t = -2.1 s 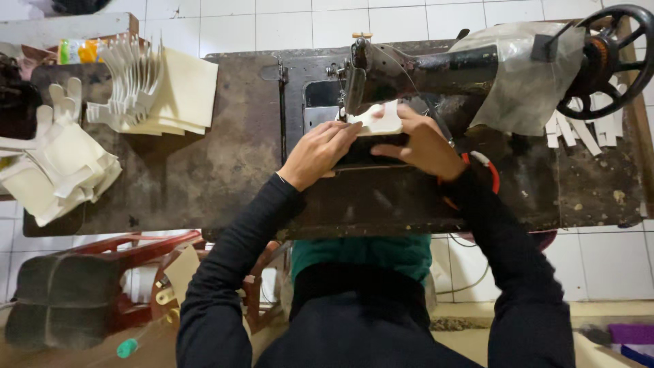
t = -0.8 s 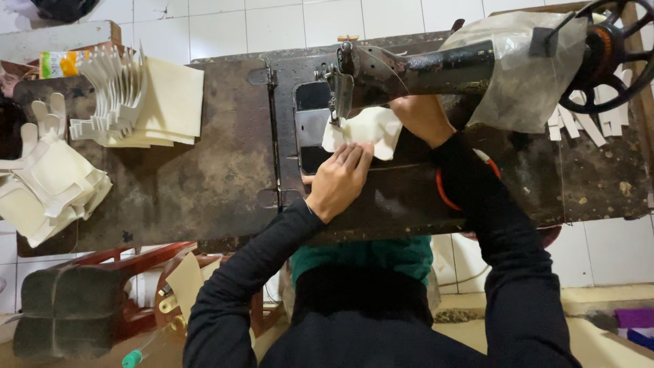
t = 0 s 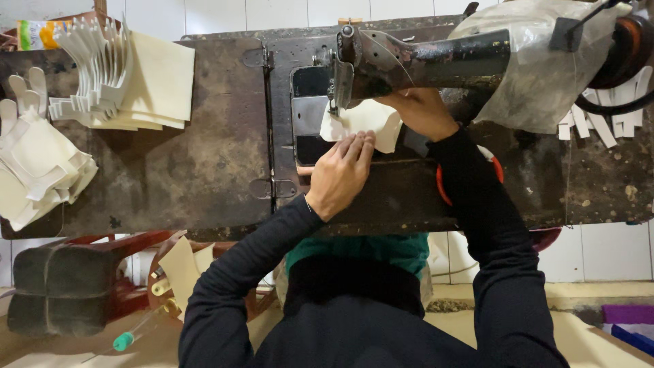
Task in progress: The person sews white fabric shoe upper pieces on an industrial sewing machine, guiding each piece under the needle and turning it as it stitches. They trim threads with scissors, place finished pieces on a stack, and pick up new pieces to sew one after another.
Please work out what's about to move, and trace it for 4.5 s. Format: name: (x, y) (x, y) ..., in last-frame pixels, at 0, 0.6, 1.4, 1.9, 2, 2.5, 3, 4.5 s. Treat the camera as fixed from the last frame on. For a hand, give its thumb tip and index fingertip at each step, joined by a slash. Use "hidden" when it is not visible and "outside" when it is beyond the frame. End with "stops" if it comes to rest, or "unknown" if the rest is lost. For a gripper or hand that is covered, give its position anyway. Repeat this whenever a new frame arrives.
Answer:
left hand: (364, 157)/(368, 131) (358, 151)/(362, 127) (329, 140)/(334, 128) (342, 160)/(346, 148) (341, 160)/(346, 145) (336, 155)/(350, 135) (333, 138)/(345, 126) (328, 119)/(327, 94)
right hand: (377, 94)/(384, 105) (376, 100)/(375, 102) (365, 165)/(382, 146) (376, 152)/(374, 144) (376, 153)/(373, 144) (377, 146)/(370, 136) (377, 145)/(366, 132) (361, 89)/(359, 78)

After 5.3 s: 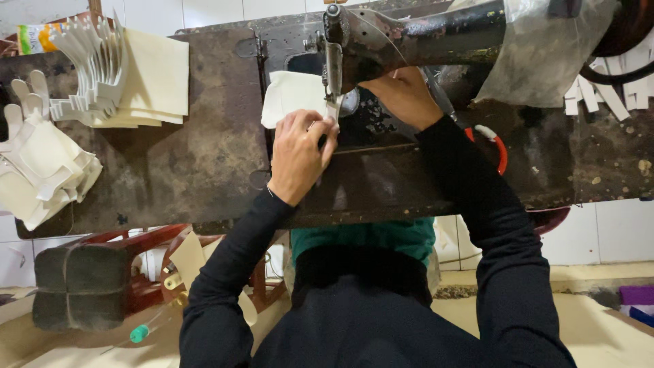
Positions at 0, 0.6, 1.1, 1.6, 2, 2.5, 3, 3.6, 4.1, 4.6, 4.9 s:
white fabric shoe upper piece: (296, 100) (295, 96) (294, 94) (295, 94) (293, 90) (298, 67) (293, 64) (305, 57) (321, 55) (321, 54) (314, 54)
black sewing machine handwheel: (623, 20) (623, 20) (623, 20) (623, 20) (623, 20) (623, 20) (630, 18) (638, 12) stops
left hand: (336, 132)/(330, 125) (338, 122)/(332, 111) (337, 118)/(337, 101) (340, 127)/(339, 117) (331, 118)/(322, 108) (324, 104)/(312, 93) (318, 100)/(309, 93) (279, 51)/(264, 24) (301, 56)/(280, 29) (302, 50)/(280, 23) (286, 45)/(269, 17)
right hand: (362, 84)/(357, 85) (357, 97)/(358, 90) (347, 115)/(345, 102) (366, 108)/(369, 98) (364, 108)/(368, 99) (372, 110)/(376, 104) (609, 31)/(613, 34) (502, 99)/(496, 105) (354, 128)/(355, 121) (362, 125)/(363, 117) (349, 144)/(350, 133)

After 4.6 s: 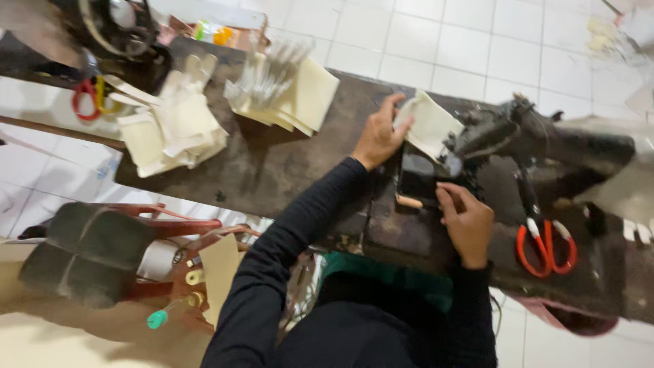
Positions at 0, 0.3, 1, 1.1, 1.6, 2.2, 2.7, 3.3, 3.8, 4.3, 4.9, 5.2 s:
white fabric shoe upper piece: (427, 124) (420, 121) (413, 124) (413, 124) (415, 124) (409, 133) (402, 143) (403, 147) (407, 154) stops
white round-ended fabric strip: hidden hidden hidden hidden hidden hidden hidden hidden hidden (641, 227) outside (489, 227)
left hand: (415, 115)/(405, 90) (403, 107)/(398, 82) (388, 159)/(387, 139) (389, 153)/(385, 130) (396, 114)/(388, 101) (386, 128)/(380, 90) (419, 174)/(424, 169) (426, 176)/(427, 171) (600, 310)/(626, 308) (605, 289)/(621, 280) (584, 298)/(605, 283) (486, 225)/(479, 214)
right hand: (440, 190)/(441, 184) (425, 202)/(428, 193) (417, 204)/(419, 194) (417, 206)/(419, 196) (462, 143)/(460, 133) (474, 129)/(464, 117) outside outside (645, 281)/outside (616, 238)/(625, 246) outside/(651, 313) (450, 246)/(467, 248)

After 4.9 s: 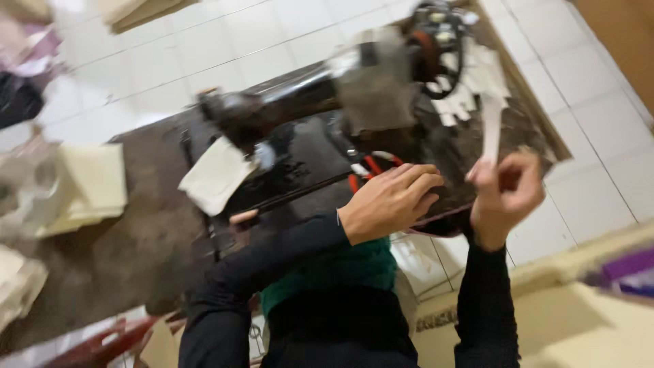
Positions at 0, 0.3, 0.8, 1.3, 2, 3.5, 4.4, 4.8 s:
white fabric shoe upper piece: (217, 175) (217, 175) (217, 175) (217, 175) (217, 175) (219, 179) (224, 167) (226, 165)
white round-ended fabric strip: (492, 128) (315, 197) (265, 226) (275, 229) (306, 211) stops
small white fabric tab: hidden hidden (276, 187) (282, 190) (325, 153) hidden hidden hidden
left hand: (432, 201)/(437, 180) (321, 193)/(317, 185) (275, 196)/(280, 193) (287, 196)/(286, 195) (272, 177)/(267, 168) (272, 199)/(270, 167) (275, 171)/(277, 159) (279, 165)/(281, 153)
right hand: (490, 161)/(495, 177) (325, 221)/(337, 215) (285, 199)/(282, 190) (286, 201)/(287, 194) (334, 156)/(332, 142) unknown

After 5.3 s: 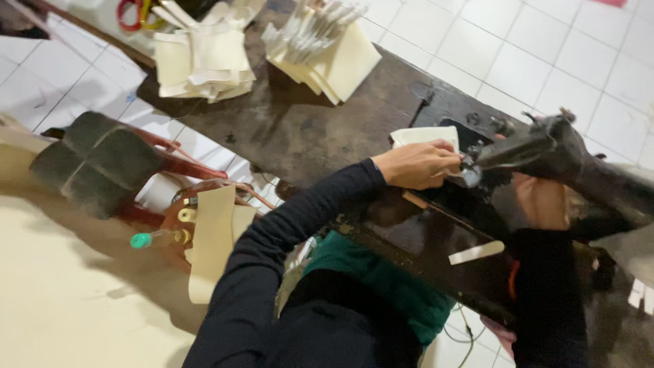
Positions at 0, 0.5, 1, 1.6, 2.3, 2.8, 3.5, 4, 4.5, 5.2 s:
white fabric shoe upper piece: (427, 143) (423, 137) (417, 181) (428, 200) (462, 180) (458, 164) (421, 146) (431, 189) (438, 201) (440, 201)
left hand: (442, 176)/(456, 170) (422, 173)/(432, 167) (429, 194)/(439, 174) (425, 166)/(436, 150) (428, 188)/(438, 160) (431, 162)/(452, 140) (426, 192)/(434, 170) (447, 226)/(446, 190) (435, 181)/(429, 165) (429, 173)/(412, 169)
right hand: (544, 145)/(531, 123) (513, 165)/(512, 144) (481, 179)/(491, 158) (484, 171)/(487, 156) (490, 167)/(490, 149) (481, 163)/(484, 144) (489, 168)/(488, 153) (636, 254)/(640, 248) unknown

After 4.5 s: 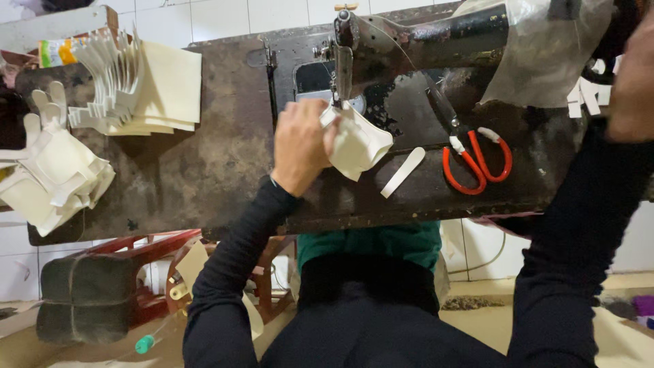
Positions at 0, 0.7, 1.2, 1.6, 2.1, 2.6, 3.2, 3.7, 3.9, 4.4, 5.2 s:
white fabric shoe upper piece: (355, 141) (359, 138) (344, 157) (328, 160) (333, 138) (328, 132) (324, 134) (304, 122) (305, 120) (304, 121) (298, 109)
black sewing machine handwheel: (627, 27) (638, 18) (638, 15) (644, 16) (641, 20) (641, 12) (624, 15) (624, 15) (624, 15) (624, 15) (636, 11)
white round-ended fabric strip: (404, 172) (404, 172) (404, 172) (404, 172) (405, 168) outside (614, 29) (375, 96) (372, 99) (370, 102) (366, 98)
left hand: (343, 125)/(327, 115) (333, 121)/(318, 127) (315, 143)/(302, 153) (298, 142)/(288, 155) (334, 115)/(309, 98) (304, 101)/(291, 99) (328, 118)/(318, 100) (346, 139)/(339, 128) (345, 140)/(340, 132) (343, 141)/(343, 125) (337, 136)/(343, 111)

